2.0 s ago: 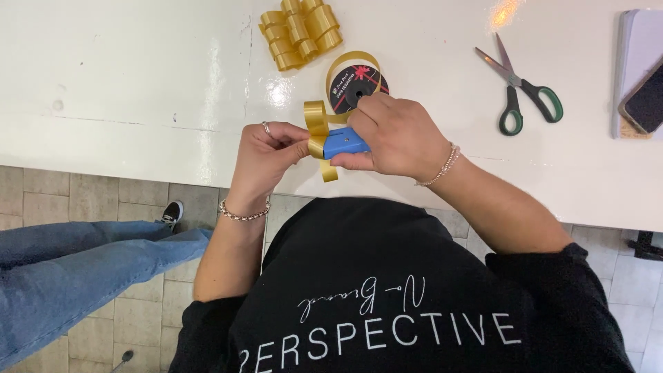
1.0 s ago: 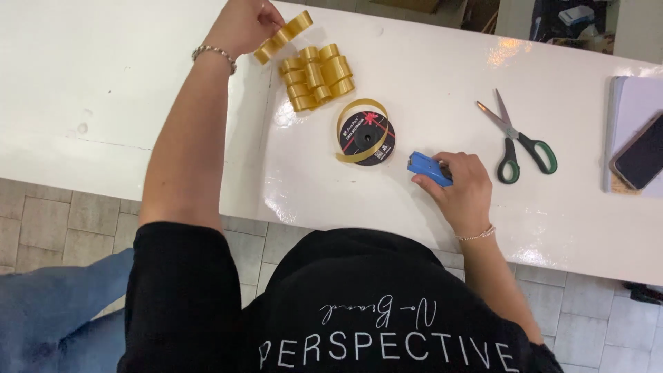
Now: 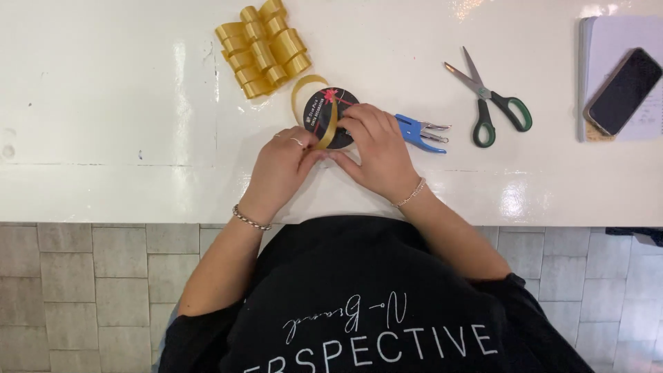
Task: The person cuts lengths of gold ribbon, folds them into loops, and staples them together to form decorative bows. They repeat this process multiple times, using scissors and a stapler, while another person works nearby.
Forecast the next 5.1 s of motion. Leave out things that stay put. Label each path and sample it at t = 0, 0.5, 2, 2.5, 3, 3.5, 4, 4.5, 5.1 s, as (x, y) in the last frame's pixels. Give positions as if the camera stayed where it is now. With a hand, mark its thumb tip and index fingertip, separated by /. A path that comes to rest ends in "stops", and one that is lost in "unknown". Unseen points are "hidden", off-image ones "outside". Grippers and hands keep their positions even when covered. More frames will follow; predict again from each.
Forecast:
gold ribbon bow: hidden (270, 161) (323, 156) (342, 145) (346, 135) (366, 135) (366, 141) (373, 145) (372, 156)
black spool of gold ribbon: (331, 117) (347, 118) (353, 125) stops
left hand: (324, 151)/(317, 146) (275, 195)/(277, 186) (311, 163)/(309, 158) (322, 148)/(321, 143) (327, 146)/(328, 145) (360, 156)/(358, 152) (360, 148)/(361, 143) (364, 154)/(361, 146) (358, 159)/(359, 156)
right hand: (330, 154)/(339, 121) (321, 160)/(339, 116) (339, 166)/(334, 162) (374, 162)/(378, 155) (372, 156)/(376, 149) (364, 147)/(378, 132) (371, 152)/(378, 138) (368, 149)/(378, 137) (371, 156)/(377, 148)

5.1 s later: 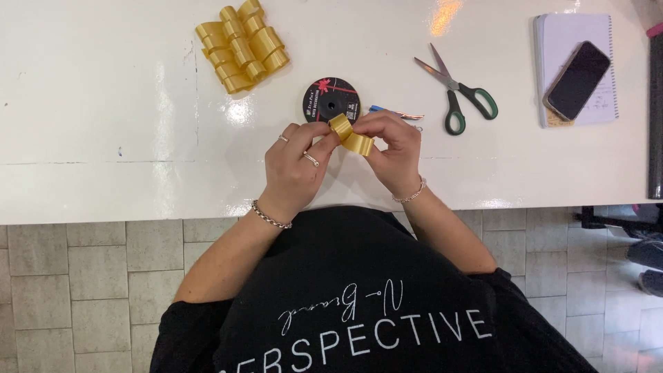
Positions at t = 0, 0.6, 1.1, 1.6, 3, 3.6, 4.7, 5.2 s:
gold ribbon bow: (349, 136) (338, 168) (326, 177) (303, 178) (317, 157) (320, 164) (312, 164) (312, 146)
left hand: (336, 138)/(336, 135) (329, 156)/(331, 156) (327, 168)/(329, 163) (309, 169)/(308, 161) (316, 149)/(316, 141) (314, 161)/(313, 153) (305, 155)/(305, 138) (307, 144)/(305, 140)
right hand: (349, 137)/(354, 129) (347, 159)/(344, 160) (338, 144)/(334, 129) (336, 150)/(331, 141) (330, 140)/(327, 122) (329, 135)/(319, 128) (320, 142)/(319, 130) (317, 142)/(314, 130)

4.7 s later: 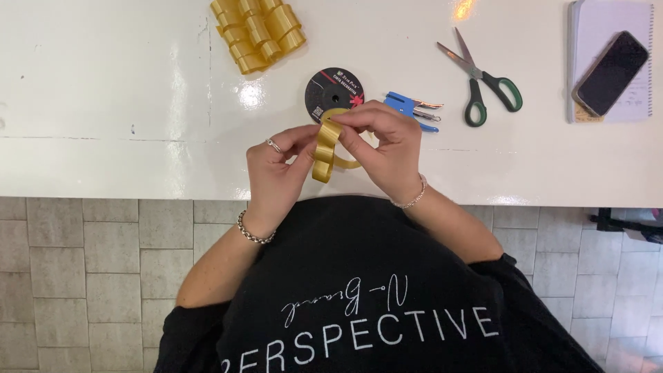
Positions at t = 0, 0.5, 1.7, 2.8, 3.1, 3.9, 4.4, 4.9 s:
gold ribbon bow: (325, 150) (326, 132) (316, 127) (327, 141) (317, 130) (263, 135) (274, 146) (260, 138)
blue stapler: (411, 111) (411, 111) (413, 110) (361, 144) (376, 122) (426, 116) stops
green-handled scissors: (476, 75) (476, 75) (476, 75) (476, 75) (476, 75) (476, 75) (482, 74) (480, 88)
left hand: (318, 141)/(320, 124) (321, 130)/(319, 126) (322, 124)/(321, 116) (329, 140)/(325, 133) (320, 128)/(319, 121) (265, 139)/(274, 135) (280, 149)/(284, 141) (260, 135)/(273, 135)
right hand: (335, 128)/(335, 115) (331, 128)/(329, 115) (409, 121)/(431, 112) (350, 154)/(385, 140) (366, 144)/(390, 114) (498, 96)/(508, 83) (485, 96)/(516, 82) (481, 117)/(503, 106)

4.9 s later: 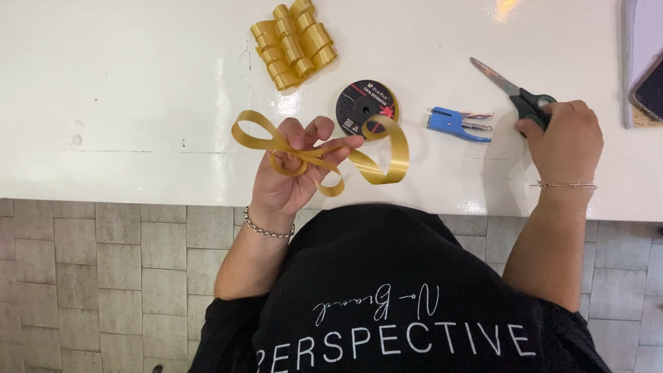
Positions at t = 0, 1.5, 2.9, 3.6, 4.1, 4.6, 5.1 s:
gold ribbon bow: (289, 153) (338, 204) (358, 222) (363, 220) (368, 209) (371, 205) (369, 202)
green-handled scissors: (517, 94) (385, 204) (445, 236) (425, 248) (401, 265) (413, 261) (407, 258)
left hand: (288, 152)/(301, 150) (337, 191)/(348, 207) (341, 212)/(352, 213) (348, 207)/(344, 199) (351, 192)/(348, 188) (349, 185)/(352, 183) (352, 183)/(354, 178)
right hand: (519, 123)/(545, 111) (412, 248)/(424, 237) (375, 227)/(387, 210) (379, 220)/(382, 210) (389, 213)/(389, 206) (386, 219)/(389, 202) (376, 216)/(382, 200)

